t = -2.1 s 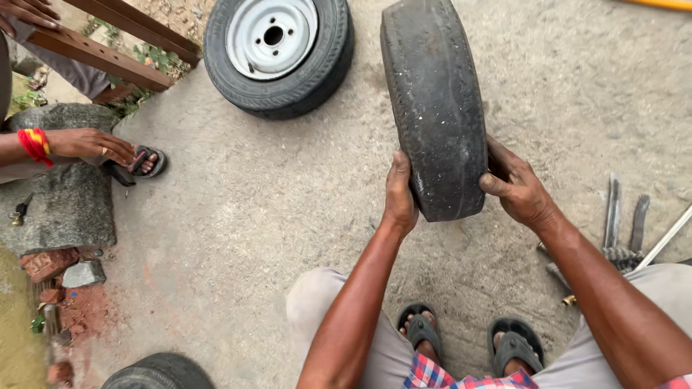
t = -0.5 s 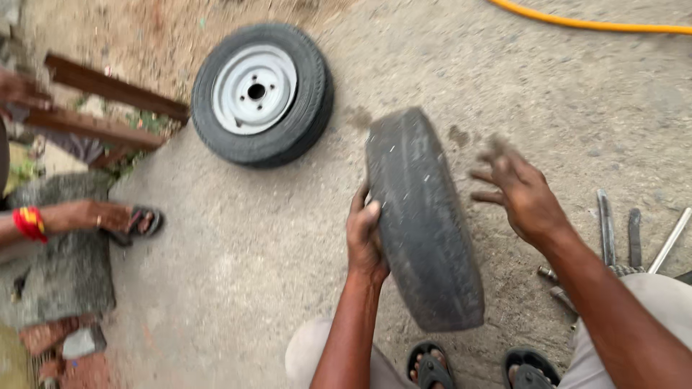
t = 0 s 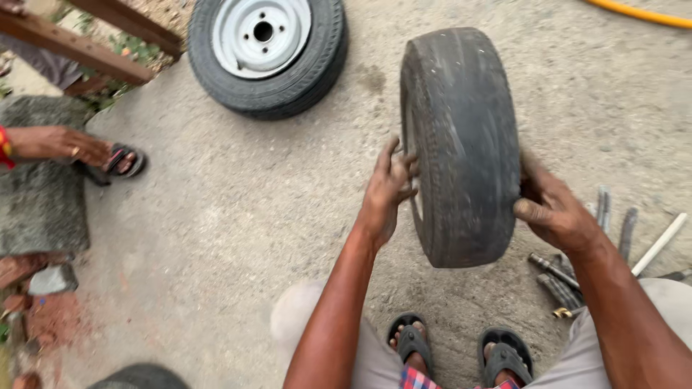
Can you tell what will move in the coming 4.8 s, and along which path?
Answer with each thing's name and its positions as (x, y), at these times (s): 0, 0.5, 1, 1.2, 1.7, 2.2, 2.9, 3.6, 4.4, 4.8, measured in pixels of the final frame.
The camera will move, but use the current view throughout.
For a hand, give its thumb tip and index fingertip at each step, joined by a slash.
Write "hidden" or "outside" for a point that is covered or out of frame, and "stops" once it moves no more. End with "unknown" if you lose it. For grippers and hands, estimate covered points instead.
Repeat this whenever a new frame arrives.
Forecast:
worn tire on rusty rim: (460, 148) (469, 146) (462, 197) (454, 198) (446, 181) (371, 156) (220, 169) (140, 167) (153, 180) (153, 180)
tire on silver rim: (265, 35) (265, 35) (265, 35) (265, 35) (265, 35) (265, 35) (265, 35) (265, 35) (339, 29) (365, 99)
left hand: (409, 176)/(392, 139) (435, 170)/(427, 152) (431, 178)/(399, 145) (424, 177)/(397, 148) (382, 166)/(354, 164) (416, 218)/(367, 121) (192, 134)/(140, 117) (222, 104)/(198, 87) (344, 111)/(317, 58) (395, 174)/(363, 133)
right hand: (520, 210)/(503, 139) (524, 178)/(492, 149) (512, 190)/(495, 132) (505, 191)/(491, 136) (476, 275)/(523, 184) (417, 146)/(433, 60) (578, 253)/(590, 238) (489, 233)/(505, 208) (463, 253)/(498, 213) (477, 249)/(501, 217)

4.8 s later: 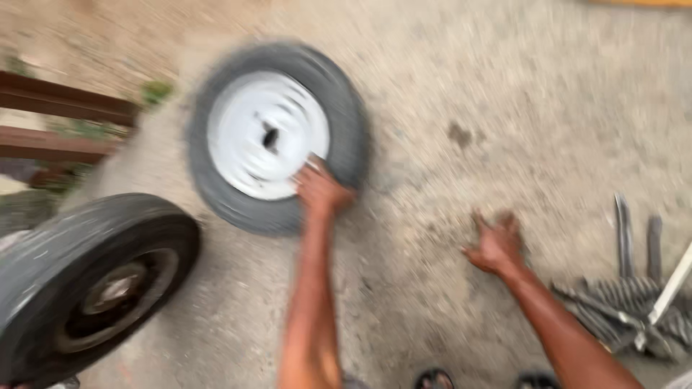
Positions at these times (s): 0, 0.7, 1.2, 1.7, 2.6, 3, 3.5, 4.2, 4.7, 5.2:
tire on silver rim: (275, 137) (408, 246) (399, 251) (402, 246) (402, 233) (406, 245) (419, 240) (430, 246) (414, 234) (412, 239)
left hand: (353, 193)/(306, 158) (403, 267)/(397, 245) (406, 253)/(405, 242) (428, 241)/(413, 234) (431, 250)/(407, 228) (441, 225)/(434, 210) (437, 220)/(438, 214) (437, 230)/(438, 223) (432, 228)/(435, 214) (440, 226)/(434, 219)
right hand: (462, 250)/(479, 208) (493, 263)/(529, 255) (469, 297)/(498, 291) (509, 241)/(534, 240) (476, 226)/(525, 212) (471, 248)/(517, 225) (470, 249)/(514, 225) (477, 254)/(521, 228) (468, 251)/(513, 227) (466, 254)/(512, 231)

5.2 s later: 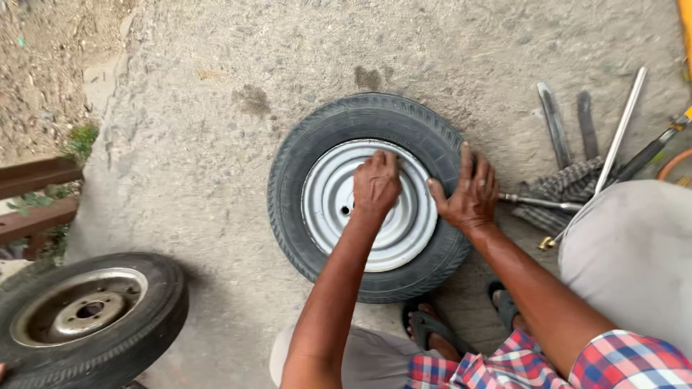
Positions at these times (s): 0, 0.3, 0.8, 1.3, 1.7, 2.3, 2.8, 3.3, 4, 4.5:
tire on silver rim: (371, 201) (372, 202) (371, 200) (371, 200) (377, 199) (383, 199) (392, 192) (383, 194) (386, 187) (388, 188)
small amber-handled valve tool: hidden hidden hidden hidden outside outside (657, 104) (598, 69) (420, 133) (420, 137)
left hand: (401, 164)/(393, 160) (398, 167)/(391, 164) (399, 161)/(394, 162) (412, 182)/(404, 172) (413, 166)/(407, 160) (447, 228)/(401, 208) (443, 227)/(405, 209) (445, 232)/(402, 215) (453, 233)/(410, 213) (453, 230)/(411, 211)
right hand: (435, 183)/(471, 144) (434, 182)/(469, 145) (434, 181)/(467, 144) (431, 179)/(468, 140) (427, 159)/(463, 118) (684, 156)/outside outside (609, 85)/(606, 78) (405, 144)/(404, 139) (404, 148)/(405, 141)

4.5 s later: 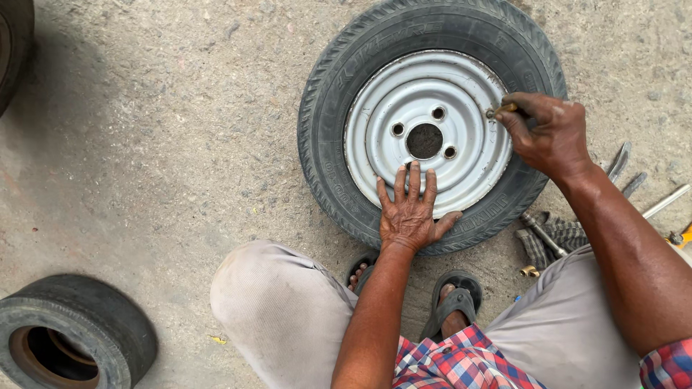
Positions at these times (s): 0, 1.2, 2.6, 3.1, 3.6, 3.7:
small amber-handled valve tool: (505, 108) (484, 107) (485, 108) (490, 103) stops
right hand: (499, 109)/(502, 102) (481, 118)/(469, 106) (482, 111)/(471, 103) (474, 126)/(471, 108) (484, 111)/(473, 98) (479, 117)/(471, 102)

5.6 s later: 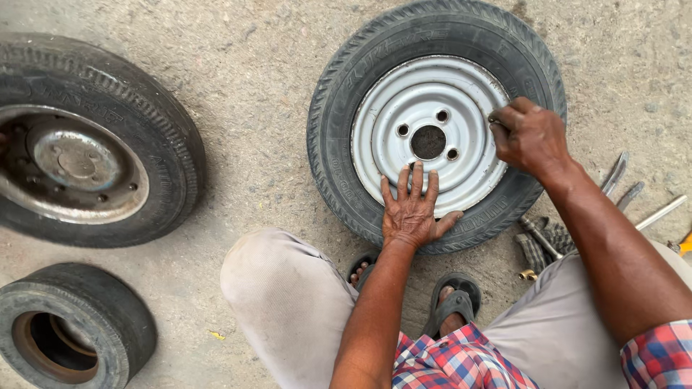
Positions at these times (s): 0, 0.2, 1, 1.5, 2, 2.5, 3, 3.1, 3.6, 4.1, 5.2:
tire on silver rim: (432, 133) (433, 132) (431, 133) (423, 137) (436, 144) (437, 138) (435, 135) (429, 150) (431, 146) (444, 128) (459, 142)
small amber-handled valve tool: (496, 119) (496, 117) outside (670, 241) (645, 311) hidden hidden hidden hidden hidden hidden
left hand: (460, 215)/(434, 172) (458, 215)/(433, 171) (455, 216)/(430, 171) (448, 214)/(427, 173) (447, 209)/(433, 163) (436, 207)/(432, 146) (457, 190)/(429, 146) (468, 180)/(432, 143) (456, 196)/(426, 163) (467, 178)/(440, 142) (350, 98)/(317, 100)
right hand: (496, 122)/(496, 118) (493, 120)/(498, 122) (690, 124)/(670, 124) (622, 285)/(632, 287) (691, 247)/outside (513, 203)/(524, 220) (555, 183)/(570, 192) (552, 173)/(586, 176) (534, 173)/(556, 177) (548, 168)/(585, 169) (396, 178)/(433, 121)

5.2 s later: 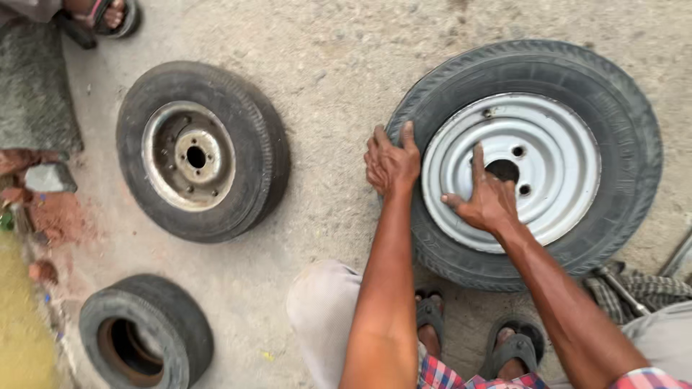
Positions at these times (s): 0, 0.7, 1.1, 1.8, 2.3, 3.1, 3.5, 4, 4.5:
tire on silver rim: (512, 170) (505, 164) (498, 166) (491, 169) (489, 170) (493, 170) (517, 198) (527, 206) (515, 203)
steel T-handle socket wrench: (686, 286) (686, 286) (686, 286) (686, 286) (686, 286) (686, 286) (686, 286) outside outside
left hand: (407, 131)/(376, 134) (401, 118)/(374, 127) (400, 121)/(378, 135) (397, 127)/(371, 134) (397, 124)/(372, 132) (404, 116)/(367, 120) (544, 229)/(512, 176) (557, 266)/(537, 200) (544, 269)/(527, 200)
right hand: (448, 205)/(484, 152) (448, 180)/(480, 147) (478, 119)/(487, 117) (486, 124)/(510, 81) (474, 122)/(499, 56) (625, 184)/(667, 151) outside (640, 359)/(668, 328) outside

